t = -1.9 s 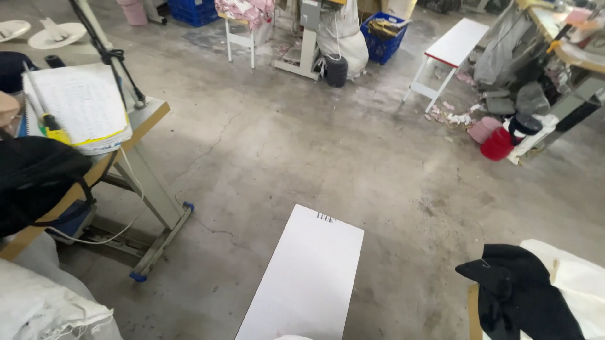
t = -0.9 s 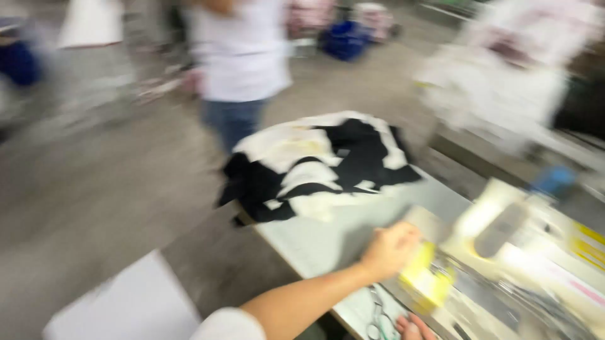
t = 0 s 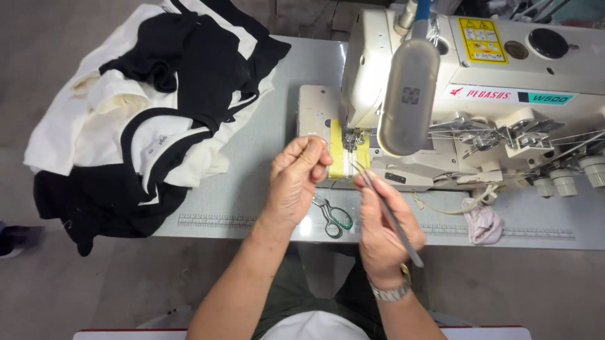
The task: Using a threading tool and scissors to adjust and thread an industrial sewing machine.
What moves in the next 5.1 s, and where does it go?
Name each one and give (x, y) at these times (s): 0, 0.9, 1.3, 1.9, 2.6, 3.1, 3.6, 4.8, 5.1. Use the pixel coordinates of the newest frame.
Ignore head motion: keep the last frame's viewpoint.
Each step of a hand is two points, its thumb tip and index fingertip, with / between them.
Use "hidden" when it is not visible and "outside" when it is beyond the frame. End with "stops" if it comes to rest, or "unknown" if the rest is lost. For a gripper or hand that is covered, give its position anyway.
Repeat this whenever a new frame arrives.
metal threading tweezers: (389, 214) (384, 188) (387, 188) (386, 187) (397, 178) (391, 170) stops
left hand: (319, 147)/(323, 146) (340, 125)/(345, 123) (339, 128)/(343, 124) (337, 133)/(341, 128) (344, 138)/(336, 128) (340, 135)/(345, 130) (342, 138)/(348, 133) (342, 136)/(342, 136) (347, 135)/(342, 141)
right hand: (366, 191)/(374, 178) (355, 152)/(365, 144) (356, 153)/(366, 145) (356, 152)/(364, 144) (369, 159)/(377, 149) (363, 154)/(369, 146) (363, 154)/(368, 145) (367, 152)/(370, 145) (368, 151)/(371, 144)

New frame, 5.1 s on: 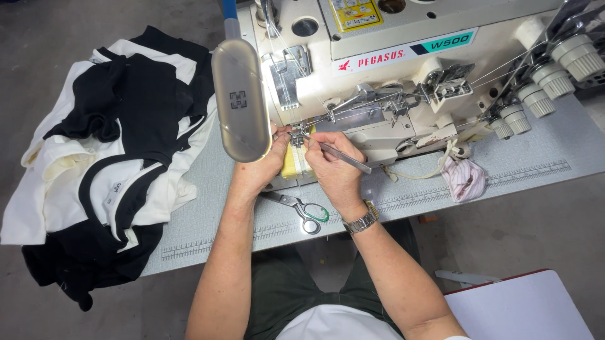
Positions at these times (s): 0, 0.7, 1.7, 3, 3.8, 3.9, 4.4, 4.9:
left hand: (289, 134)/(286, 141) (288, 137)/(286, 140) (288, 137)/(280, 150) (290, 145)/(279, 130) (290, 137)/(289, 129) (290, 137)/(288, 130) (286, 135)/(281, 142) (285, 134)/(275, 151)

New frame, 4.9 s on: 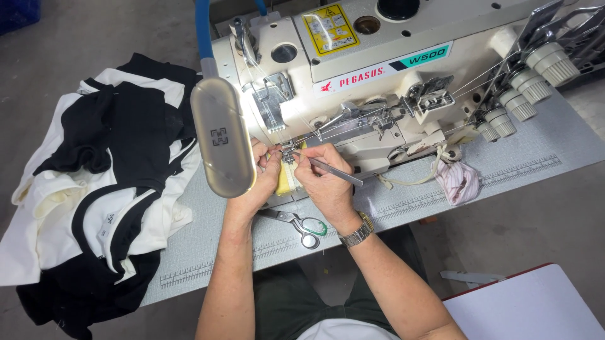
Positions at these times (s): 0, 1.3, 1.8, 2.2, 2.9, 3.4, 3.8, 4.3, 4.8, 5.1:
metal threading tweezers: (332, 170) (329, 178) (326, 177) (326, 176) (346, 194) (321, 154) (319, 150) (321, 154) (328, 163) (346, 207)
white sewing thread: hidden hidden hidden hidden (292, 187) (285, 197) (285, 194) (288, 198) (291, 161) (303, 190)
left hand: (276, 152)/(267, 170) (274, 153)/(269, 167) (276, 151)/(272, 157) (279, 154)/(277, 154) (276, 179)/(275, 175) (284, 212)/(290, 212) (283, 221)/(289, 220) (281, 227)/(287, 229) (240, 222)/(251, 222) (193, 193)/(191, 181)
right hand: (302, 159)/(303, 153) (302, 160)/(301, 156) (300, 161)/(302, 158) (299, 161)/(302, 157) (333, 182)/(312, 182) (288, 158)/(285, 163) (284, 154)/(288, 165) (290, 154)/(286, 167) (301, 162)/(300, 170) (315, 213)/(311, 219)

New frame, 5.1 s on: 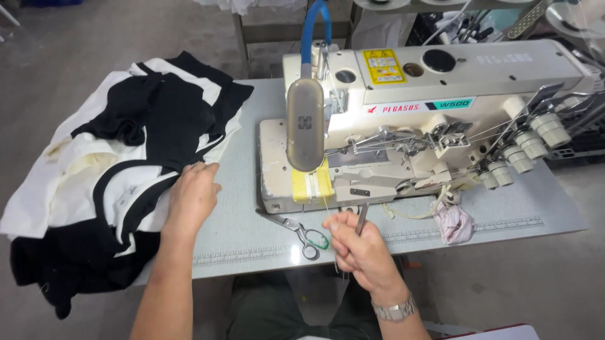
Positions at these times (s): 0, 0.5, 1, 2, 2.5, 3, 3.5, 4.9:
metal threading tweezers: (360, 223) (381, 245) hidden hidden (364, 311) (351, 276) (346, 241) (414, 234)
scissors with green-wrapped handle: (301, 230) (301, 230) (257, 208) (376, 285) (365, 252) (353, 224) (334, 222) (321, 238)
white sewing thread: (324, 200) (345, 233) (341, 215) (335, 178) (339, 179) (342, 185) (334, 182) (333, 192)
left hand: (214, 186)/(214, 174) (322, 223)/(327, 231) (341, 221)/(343, 224) (339, 190)/(336, 203) (340, 183)/(340, 188) (338, 182)/(340, 182) (337, 180)/(337, 178) (332, 195)/(337, 197)
right hand: (332, 223)/(326, 229) (354, 248)/(350, 253) (304, 252)/(308, 244) (383, 307)/(378, 322) (367, 287)/(338, 238) (338, 249)/(334, 208) (312, 264)/(326, 218) (423, 204)/(385, 223)

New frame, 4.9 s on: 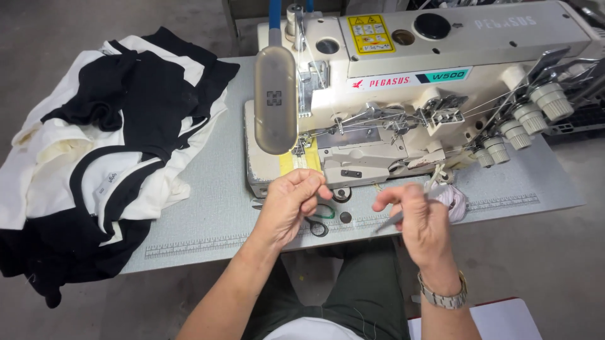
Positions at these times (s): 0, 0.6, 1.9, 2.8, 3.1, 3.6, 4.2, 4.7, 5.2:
metal threading tweezers: (402, 213) (344, 195) (327, 192) (355, 189) (347, 181) (361, 188) hidden hidden (333, 164)
white sewing thread: (320, 173) (303, 146) hidden hidden hidden hidden hidden hidden hidden
left hand: (318, 175)/(324, 177) (300, 147)/(304, 143) (293, 145)/(294, 142) (281, 144)/(266, 124) (303, 145)/(282, 125) (302, 147)/(306, 142) unknown
right hand: (411, 182)/(372, 203) (321, 175)/(325, 166) (302, 170)/(301, 159) (332, 173)/(334, 164) (325, 166)/(327, 158) (324, 164)/(324, 160) unknown

